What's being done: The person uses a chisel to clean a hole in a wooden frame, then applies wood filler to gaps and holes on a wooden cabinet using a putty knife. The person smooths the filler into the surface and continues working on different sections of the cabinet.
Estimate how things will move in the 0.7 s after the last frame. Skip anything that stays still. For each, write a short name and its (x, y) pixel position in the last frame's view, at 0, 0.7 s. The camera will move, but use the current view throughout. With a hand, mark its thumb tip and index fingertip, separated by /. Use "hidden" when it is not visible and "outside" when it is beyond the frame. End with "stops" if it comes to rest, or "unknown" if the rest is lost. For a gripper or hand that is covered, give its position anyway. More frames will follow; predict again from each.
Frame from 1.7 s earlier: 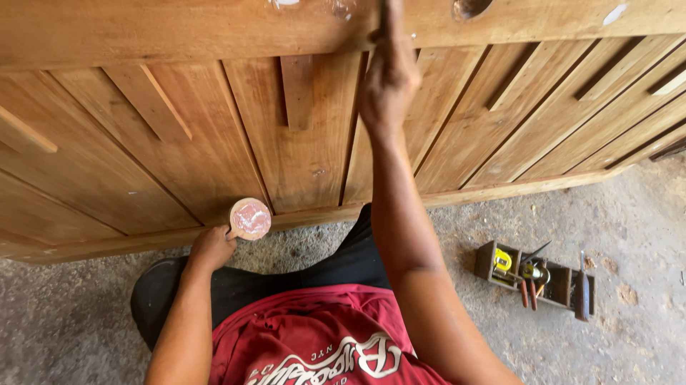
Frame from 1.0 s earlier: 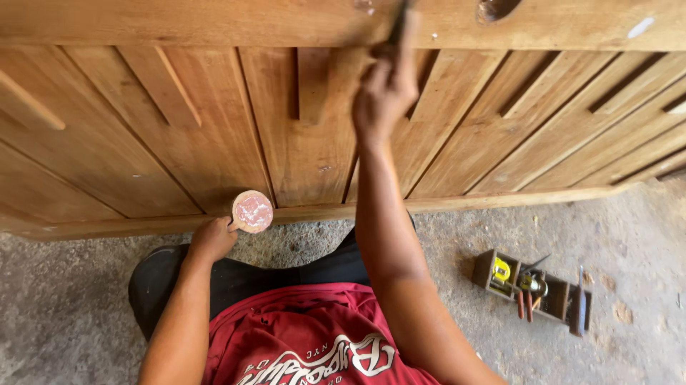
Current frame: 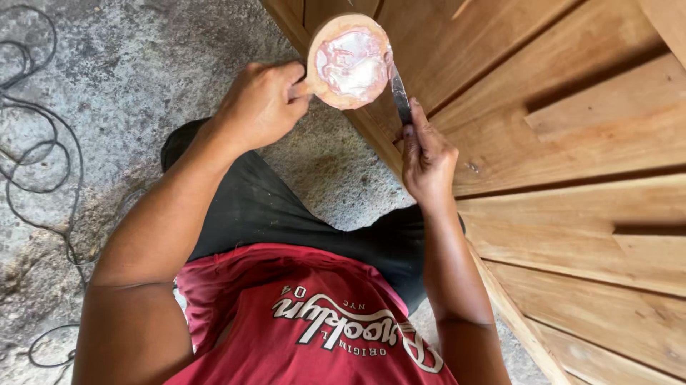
round wooden filler paddle: (348, 62) (323, 78)
narrow metal putty knife: (400, 96) (349, 102)
left hand: (305, 93)/(297, 89) (293, 100)/(286, 100)
right hand: (407, 128)/(409, 102) (360, 126)/(354, 104)

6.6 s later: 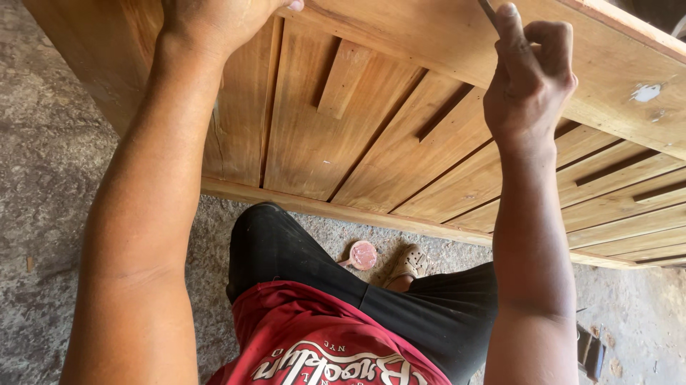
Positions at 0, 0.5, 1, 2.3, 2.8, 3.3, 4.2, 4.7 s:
narrow metal putty knife: (490, 14) (473, 114) (443, 148) (395, 161) (430, 54) (413, 14) outside (424, 14)
right hand: (516, 33)/(503, 7) (475, 125)/(461, 108) (432, 171)/(424, 146) (397, 181)/(386, 165) (410, 91)/(433, 63) (388, 50)/(413, 21) (399, 45)/outside (400, 50)/(427, 23)

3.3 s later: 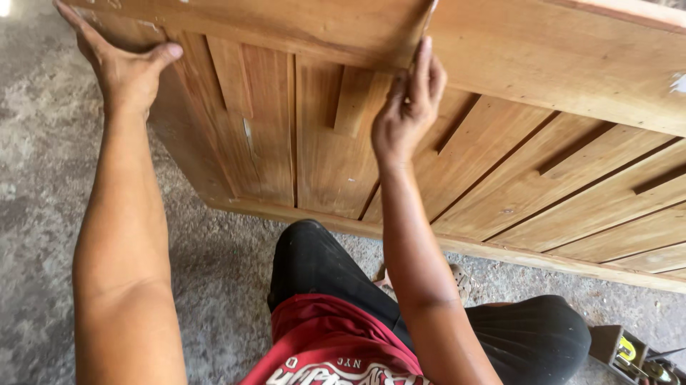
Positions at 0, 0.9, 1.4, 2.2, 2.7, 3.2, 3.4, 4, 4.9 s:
narrow metal putty knife: (423, 34) (396, 21) (434, 33) (389, 10) (452, 28) (411, 10) (410, 8) (365, 11) (453, 27)
left hand: (171, 54)/outside (177, 61)/(60, 9) (178, 60)/(62, 6) (184, 57)/(87, 18) (183, 59)/(88, 18) (193, 55)/(137, 29) (190, 53)/(133, 31) (188, 56)/(115, 26) (185, 56)/(97, 14)
right hand: (404, 70)/(423, 41) (414, 64)/(409, 22) (416, 69)/(436, 40) (377, 58)/(390, 25) (431, 64)/(442, 30) (435, 45)/(423, 3) (436, 42)/outside (351, 55)/(369, 14) (432, 59)/(440, 29)

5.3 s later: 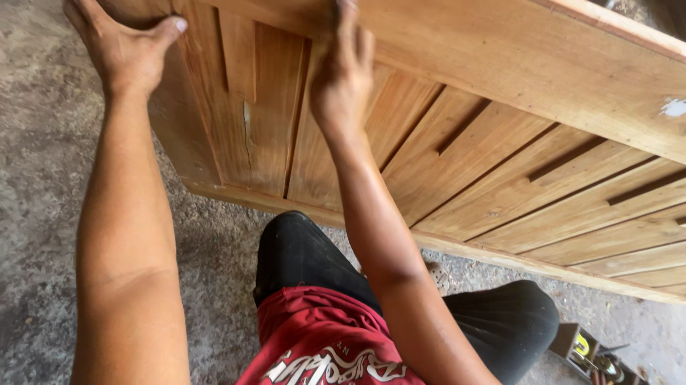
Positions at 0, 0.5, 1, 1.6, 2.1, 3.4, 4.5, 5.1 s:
narrow metal putty knife: (337, 11) (334, 12) (466, 36) hidden hidden (503, 82) (511, 82) (480, 72)
left hand: (175, 31)/outside (180, 32)/outside (166, 32)/outside (154, 33)/(118, 8) (146, 20)/(146, 16) (145, 25)/(132, 26) (141, 22)/(140, 17) (146, 22)/(142, 20)
right hand: (351, 45)/outside (352, 38)/outside (428, 82)/(455, 40) (592, 90)/(575, 86) (600, 76)/(574, 83) (479, 102)/(508, 71) (488, 94)/(517, 70) (464, 91)/(490, 57)

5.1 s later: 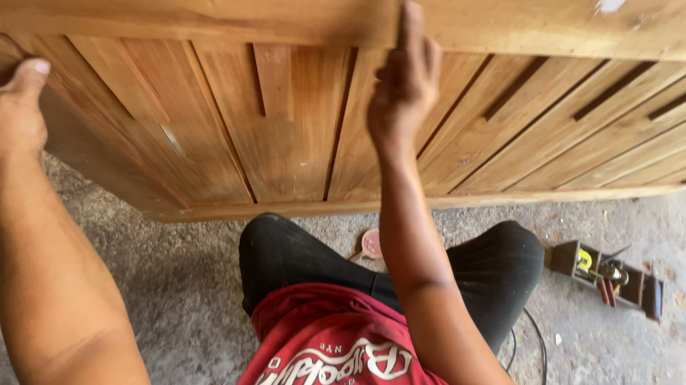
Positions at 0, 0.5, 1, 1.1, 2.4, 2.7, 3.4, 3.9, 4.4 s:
narrow metal putty knife: (402, 17) (416, 15) hidden hidden outside (451, 14) (317, 19) (379, 10) (228, 4)
left hand: (39, 62)/(37, 60) (41, 61)/(37, 59) (45, 61)/(34, 68) (45, 59)/(32, 64) (50, 59)/(32, 63) (47, 60)/(46, 58) (43, 63)/(35, 67) (51, 69)/(10, 48) (53, 71)/outside
right hand: (394, 43)/outside (407, 41)/(418, 3) outside outside (374, 22)/outside (418, 39)/outside (324, 45)/outside (371, 40)/outside (271, 43)/outside

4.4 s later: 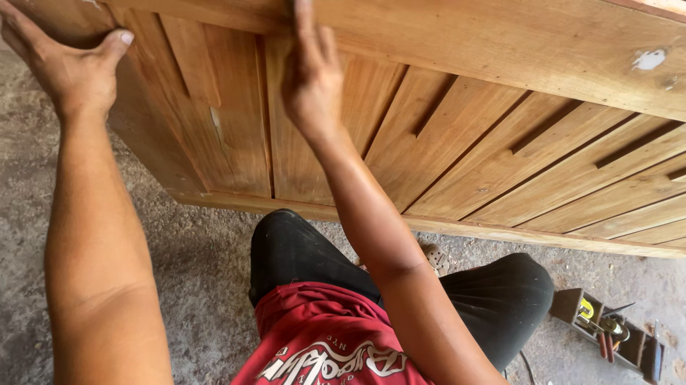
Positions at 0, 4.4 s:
narrow metal putty knife: (292, 11) (510, 66)
left hand: (117, 45)/outside (101, 24)/(104, 26)
right hand: (321, 52)/(328, 2) (492, 95)/(518, 68)

